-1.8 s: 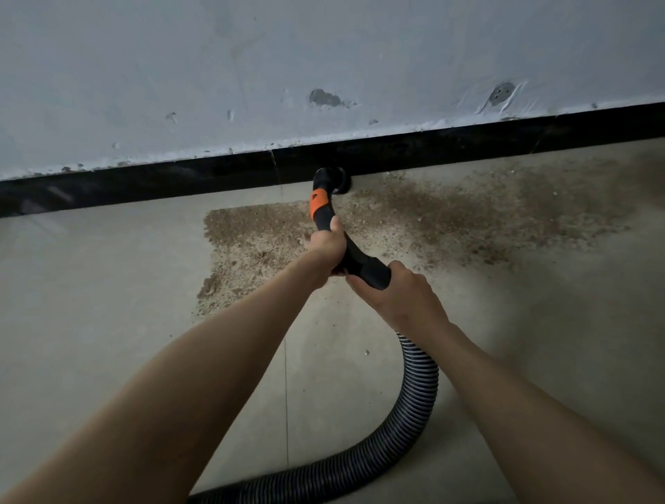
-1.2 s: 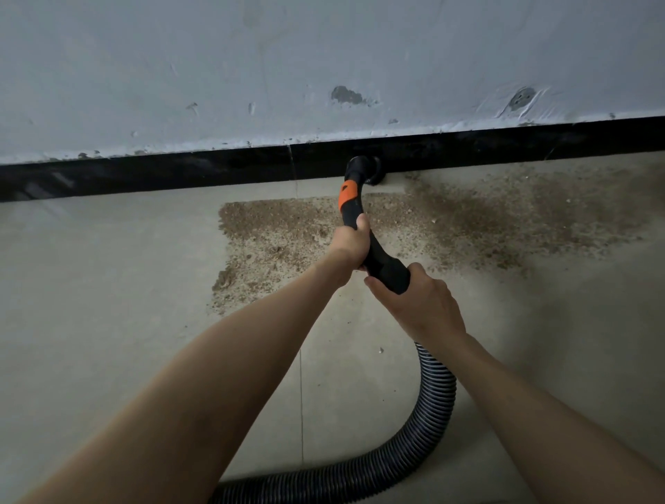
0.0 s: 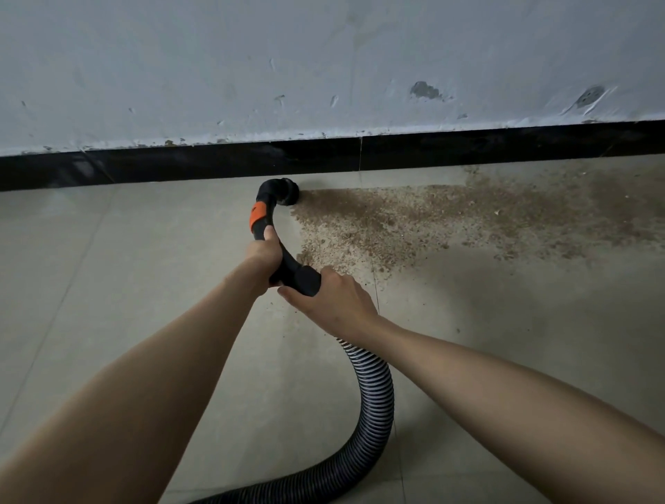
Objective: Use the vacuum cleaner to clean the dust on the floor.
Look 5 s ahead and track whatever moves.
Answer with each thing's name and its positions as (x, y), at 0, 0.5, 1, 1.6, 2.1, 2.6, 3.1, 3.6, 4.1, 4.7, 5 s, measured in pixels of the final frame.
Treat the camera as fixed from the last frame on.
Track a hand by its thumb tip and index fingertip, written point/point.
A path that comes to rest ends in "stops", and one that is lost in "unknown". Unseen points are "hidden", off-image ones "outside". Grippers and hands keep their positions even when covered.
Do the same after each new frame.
black vacuum hose with orange-collared handle and brush nozzle: (304, 279) (326, 268) (358, 268) (420, 265) (465, 267) (509, 270) (470, 256) (305, 255) (292, 292) (309, 291) (323, 292)
left hand: (269, 228)/(274, 248) (293, 215)/(294, 237) (324, 211)/(321, 234) (383, 206)/(374, 228) (432, 205)/(420, 231) (482, 204)/(471, 229) (441, 195)/(430, 219) (269, 210)/(267, 228) (257, 241)/(263, 259) (275, 237)/(280, 260) (289, 236)/(296, 259)
right hand: (279, 286)/(314, 288) (300, 271)/(330, 287) (334, 269)/(363, 288) (405, 266)/(429, 286) (450, 265)/(472, 288) (496, 264)/(510, 286) (454, 253)/(473, 275) (281, 261)/(313, 277) (260, 301)/(298, 311) (280, 298)/(313, 314) (294, 298)/(328, 316)

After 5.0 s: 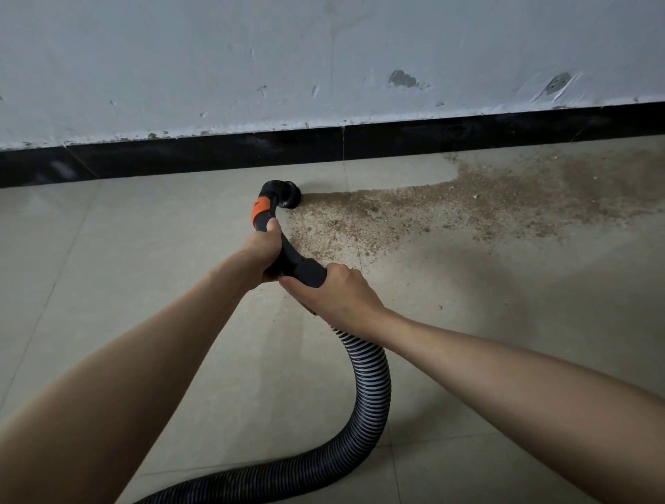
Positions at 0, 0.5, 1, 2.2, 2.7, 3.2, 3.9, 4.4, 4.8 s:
black vacuum hose with orange-collared handle and brush nozzle: (310, 272) (355, 271) (396, 274) (492, 259) (501, 251) (497, 248) (456, 253) (308, 258) (308, 296)
left hand: (275, 221)/(283, 243) (318, 217)/(320, 241) (358, 215)/(357, 235) (459, 196)/(452, 223) (475, 186)/(459, 210) (472, 184)/(458, 208) (426, 194)/(420, 219) (266, 221)/(269, 241) (268, 248)/(275, 266)
right hand: (281, 276)/(315, 294) (329, 274)/(360, 293) (376, 275)/(398, 295) (474, 254)/(491, 279) (491, 242)/(500, 267) (486, 239)/(497, 263) (438, 251)/(456, 271) (286, 270)/(316, 277) (276, 306)/(313, 316)

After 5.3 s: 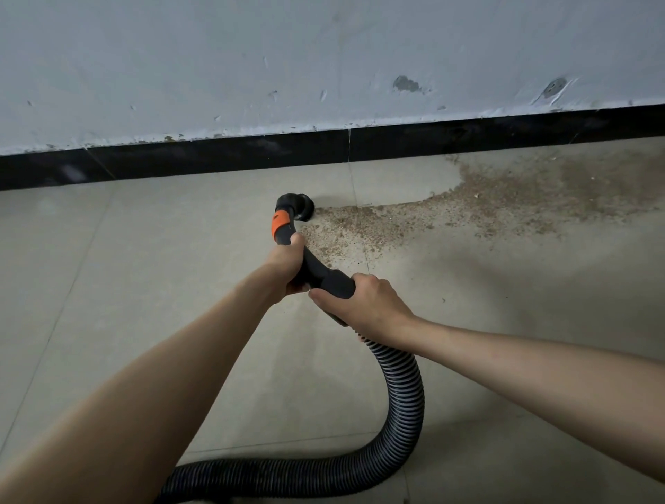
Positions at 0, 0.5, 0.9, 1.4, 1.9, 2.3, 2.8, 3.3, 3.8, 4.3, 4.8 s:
black vacuum hose with orange-collared handle and brush nozzle: (338, 284) (358, 280) (384, 281) (422, 279) (463, 280) (484, 279) (488, 258) (467, 255) (323, 255) (310, 313) (313, 314)
left hand: (301, 238)/(306, 256) (322, 234)/(326, 250) (346, 231)/(351, 251) (380, 227)/(381, 246) (424, 223)/(422, 244) (448, 219)/(443, 241) (465, 200)/(458, 220) (444, 199)/(437, 218) (288, 211)/(290, 227) (267, 256)/(275, 278) (270, 253)/(276, 275)
right hand: (310, 288)/(343, 302) (332, 285)/(364, 300) (360, 285)/(390, 302) (402, 281)/(427, 301) (444, 278)/(465, 303) (466, 274)/(487, 299) (471, 251)/(487, 274) (449, 249)/(468, 268) (297, 255)/(329, 269) (270, 314)/(312, 326) (273, 313)/(318, 325)

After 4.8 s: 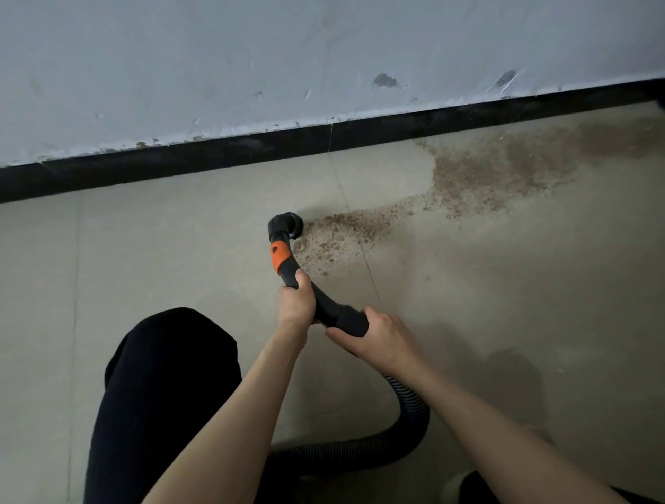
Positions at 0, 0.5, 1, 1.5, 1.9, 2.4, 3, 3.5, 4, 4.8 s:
black vacuum hose with orange-collared handle and brush nozzle: (351, 320) (382, 325) (413, 316) (436, 307) (457, 294) (471, 277) (431, 261) (362, 313) (369, 348) (415, 355)
left hand: (300, 270)/(305, 287) (334, 268)/(329, 286) (368, 260)/(363, 278) (394, 250)/(385, 267) (421, 237)/(412, 254) (450, 221)/(438, 239) (410, 211)/(404, 228) (317, 261)/(314, 277) (312, 296)/(307, 314) (361, 297)/(353, 313)
right hand: (326, 329)/(358, 330) (361, 330)/(387, 337) (397, 318)/(421, 326) (421, 306)/(446, 320) (446, 291)/(460, 305) (460, 271)/(470, 289) (419, 256)/(437, 275) (353, 317)/(364, 322) (350, 360)/(369, 363) (397, 362)/(417, 371)

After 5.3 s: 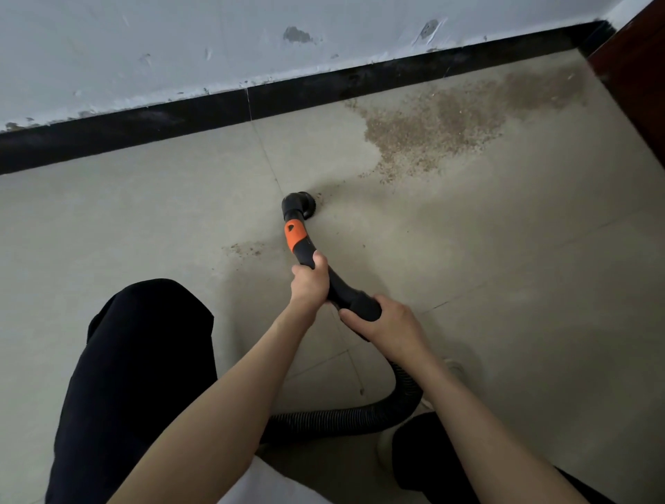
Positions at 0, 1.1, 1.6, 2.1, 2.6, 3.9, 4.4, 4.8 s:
black vacuum hose with orange-collared handle and brush nozzle: (364, 306) (403, 254) (360, 264) (294, 315) (308, 367) (275, 357) (312, 386) (300, 340)
left hand: (316, 253)/(310, 269) (382, 201)/(370, 215) (328, 211)/(324, 226) (231, 262)/(229, 277) (242, 312)/(235, 326) (216, 325)/(211, 341) (260, 350)/(250, 367) (262, 299)/(248, 317)
right hand: (340, 311)/(363, 318) (386, 252)/(397, 267) (340, 267)/(356, 278) (262, 328)/(291, 331) (275, 390)/(299, 376) (256, 364)/(277, 371) (299, 392)/(309, 401) (292, 348)/(308, 366)

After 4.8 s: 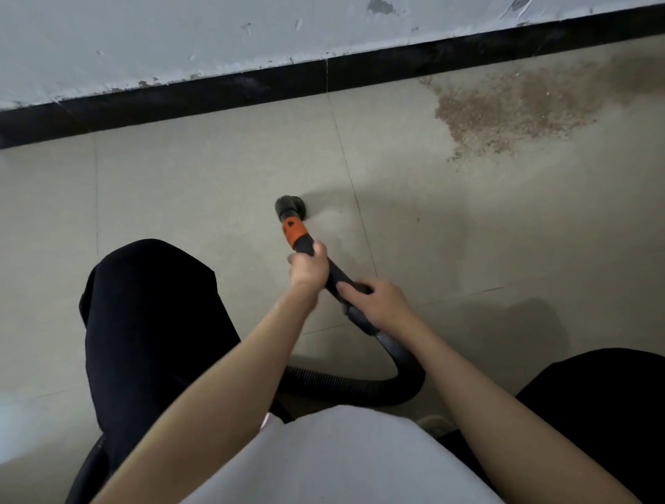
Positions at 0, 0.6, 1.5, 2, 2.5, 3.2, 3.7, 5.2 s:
black vacuum hose with orange-collared handle and brush nozzle: (345, 283) (379, 299) (413, 319) (388, 266) (383, 273) (419, 268) (438, 329) (481, 190)
left hand: (316, 241)/(301, 259) (364, 256)/(350, 266) (407, 273)/(398, 290) (378, 227)/(371, 243) (370, 235)/(365, 249) (421, 228)/(414, 240) (450, 292)/(438, 303) (474, 159)/(470, 175)
right hand: (337, 284)/(349, 305) (375, 304)/(386, 329) (403, 312)/(401, 334) (378, 257)/(380, 285) (372, 266)/(375, 293) (408, 257)/(402, 282) (427, 320)/(415, 339) (472, 182)/(477, 207)

